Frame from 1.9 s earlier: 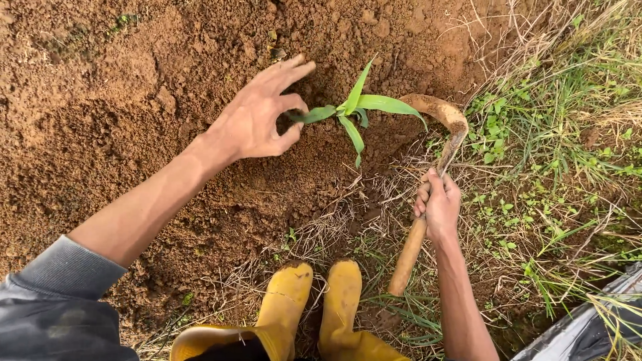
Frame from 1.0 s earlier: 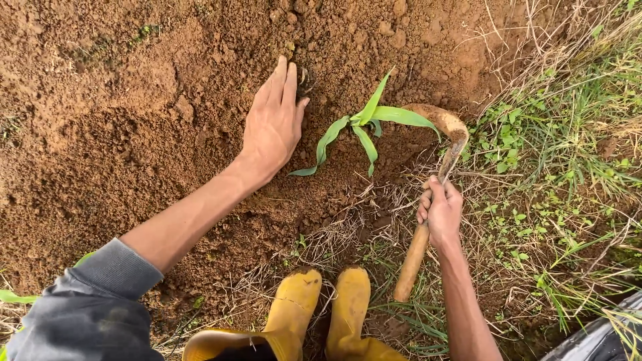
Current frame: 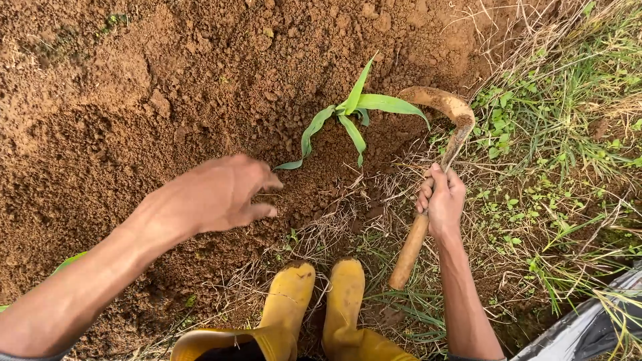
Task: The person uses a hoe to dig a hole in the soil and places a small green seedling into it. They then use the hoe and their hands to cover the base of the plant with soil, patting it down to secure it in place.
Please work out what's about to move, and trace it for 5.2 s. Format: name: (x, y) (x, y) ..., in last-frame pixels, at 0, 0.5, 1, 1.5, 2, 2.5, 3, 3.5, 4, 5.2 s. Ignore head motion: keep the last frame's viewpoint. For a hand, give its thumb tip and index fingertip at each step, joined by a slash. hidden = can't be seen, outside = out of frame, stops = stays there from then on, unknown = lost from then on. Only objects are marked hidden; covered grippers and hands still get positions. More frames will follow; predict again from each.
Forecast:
sickle-shaped hoe with wooden handle: (441, 167) (427, 65) (405, 90) (405, 82) (417, 18) outside (403, 69) (394, 81) (439, 58) (453, 112)
left hand: (263, 216)/(266, 195) (329, 91)/(327, 56) (304, 87)/(321, 66) (336, 32)/outside (343, 93)/(343, 71) (312, 103)/(320, 96) (317, 102)/(304, 102) (281, 36)/(288, 4) (354, 65)/(337, 1) (310, 84)/(318, 83)
right hand: (436, 169)/(427, 176) (413, 98)/(409, 98) (401, 104)/(391, 115) (400, 103)/(390, 109) (404, 37)/(394, 54) (401, 20)/(403, 3) (391, 76)/(397, 82) (391, 89)/(388, 97) (430, 57)/(429, 74) (450, 120)/(448, 115)

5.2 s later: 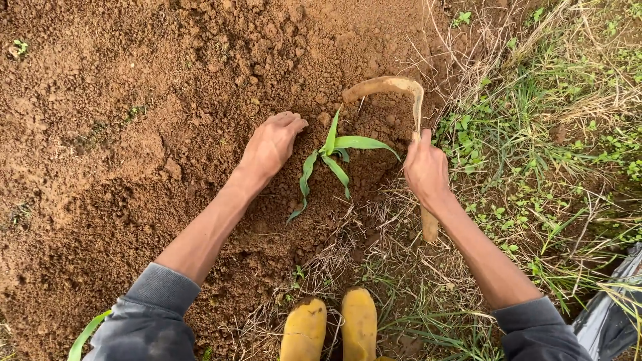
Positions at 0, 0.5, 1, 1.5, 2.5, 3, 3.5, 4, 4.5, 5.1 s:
sickle-shaped hoe with wooden handle: (418, 135) (432, 142) (429, 137) (419, 156) (415, 186) (478, 225) (557, 209) (538, 176) (547, 167) (522, 139)
bunch of dry grass stems: (448, 58) (448, 58) (448, 58) (448, 58) (448, 58) (448, 58) (448, 58) (448, 58) (512, 93) (471, 182)
left hand: (295, 130)/(302, 129) (301, 140)/(309, 124) (302, 122)/(310, 93) (305, 128)/(299, 103) (261, 89)/(265, 79) (277, 119)/(292, 100) (334, 140)/(335, 117) (453, 137)/(445, 94) (511, 120)/(509, 105) (487, 207)/(485, 216)
right hand: (417, 142)/(415, 139) (429, 147)/(426, 143) (426, 143)/(422, 138) (415, 158)/(408, 158) (410, 185)/(400, 195) (474, 219)/(458, 228) (551, 200)/(532, 221) (537, 171)/(520, 178) (545, 166)/(530, 172) (520, 142)/(513, 148)

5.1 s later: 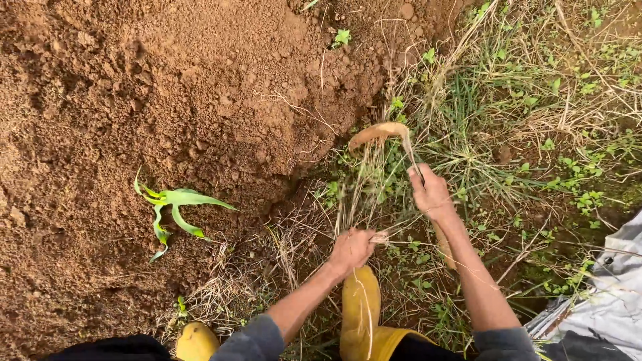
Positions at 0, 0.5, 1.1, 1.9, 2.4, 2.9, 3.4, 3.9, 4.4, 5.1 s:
sickle-shaped hoe with wooden handle: (416, 170) (442, 156) (453, 182) (443, 201) (433, 210) (430, 218) (426, 225) (428, 226) (420, 224) (427, 224)
bunch of dry grass stems: (361, 216) (330, 263) stops
left hand: (375, 244)/(374, 253) (314, 325)/(339, 298) (350, 67)/(338, 42) (311, 71)/(303, 72) (313, 78)/(312, 80) (342, 78)/(314, 59) (320, 81)/(313, 62) (369, 146)/(376, 148) (295, 134)/(306, 116) (357, 187)/(358, 186)
right hand: (413, 174)/(408, 180) (434, 156)/(428, 159) (447, 184)/(436, 185) (438, 204)/(428, 203) (425, 211)/(418, 209) (421, 217)/(414, 215) (419, 223)/(413, 222) (420, 227)/(414, 225) (412, 227)/(407, 223) (419, 227)/(413, 225)

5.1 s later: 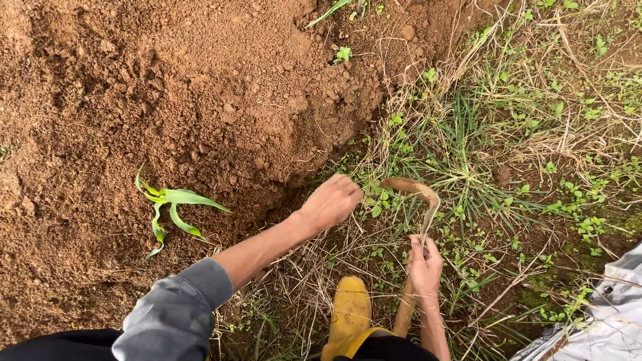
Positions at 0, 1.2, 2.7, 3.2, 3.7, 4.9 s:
sickle-shaped hoe with wooden handle: (422, 239) (482, 208) (527, 203) (557, 110) outside outside
left hand: (354, 197)/(355, 196) (428, 95)/(374, 105) (431, 123)/(440, 115) (415, 148)/(425, 144) (404, 125)/(425, 129) outside
right hand: (415, 242)/(409, 239) (476, 214)/(461, 210) (520, 205)/(504, 205) (552, 102)/(534, 119) outside outside

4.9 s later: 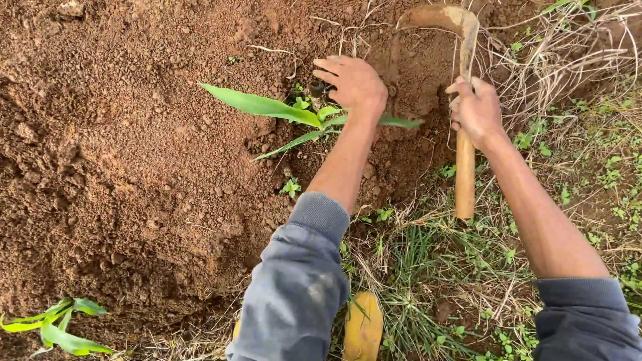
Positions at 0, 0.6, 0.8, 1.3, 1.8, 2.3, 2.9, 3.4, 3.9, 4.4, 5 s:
sickle-shaped hoe with wooden handle: (465, 85) (444, 84) (453, 84) (413, 89) (405, 89) (429, 119) (458, 157) (464, 133) (404, 134) (429, 142) (355, 37)
dry branching weed stalk: (355, 32) (354, 47) (380, 67) (377, 245) hidden hidden hidden hidden hidden hidden hidden
left hand: (358, 76)/(331, 53) (346, 92)/(351, 92) (367, 120)/(381, 108) (364, 260)/(368, 268) (343, 231)/(340, 229) (351, 225)/(349, 220) (392, 143)/(373, 123) (389, 225)/(389, 220) (319, 220)/(316, 215) (342, 223)/(329, 184) (222, 155)/(214, 133)
right hand: (458, 82)/(445, 91) (437, 84)/(433, 93) (446, 84)/(442, 96) (413, 93)/(417, 98) (406, 102)/(408, 96) (424, 129)/(432, 126) (452, 162)/(447, 167) (457, 134)/(455, 137) (404, 150)/(405, 136) (425, 155)/(425, 146) (351, 44)/(352, 50)

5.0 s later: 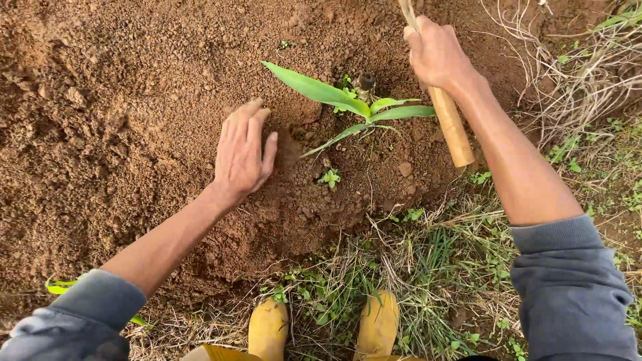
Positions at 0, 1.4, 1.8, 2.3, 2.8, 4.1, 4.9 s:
sickle-shaped hoe with wooden handle: (416, 32) (464, 76) (457, 79) (458, 80) (457, 82) (458, 83) (464, 95)
small leafy green weed: (346, 93) (346, 93) (346, 93) (336, 115) hidden hidden hidden
left hand: (276, 137)/(269, 115) (322, 102)/(346, 94) (336, 115)/(342, 82) (322, 106)/(342, 103) (365, 243)/(366, 228) (336, 144)/(331, 143) (333, 173)/(337, 162)
right hand: (412, 39)/(411, 45) (452, 72)/(456, 86) (446, 75)/(451, 89) (444, 73)/(457, 94) (445, 78)/(452, 93) (446, 81)/(457, 99) (452, 98)/(452, 106)

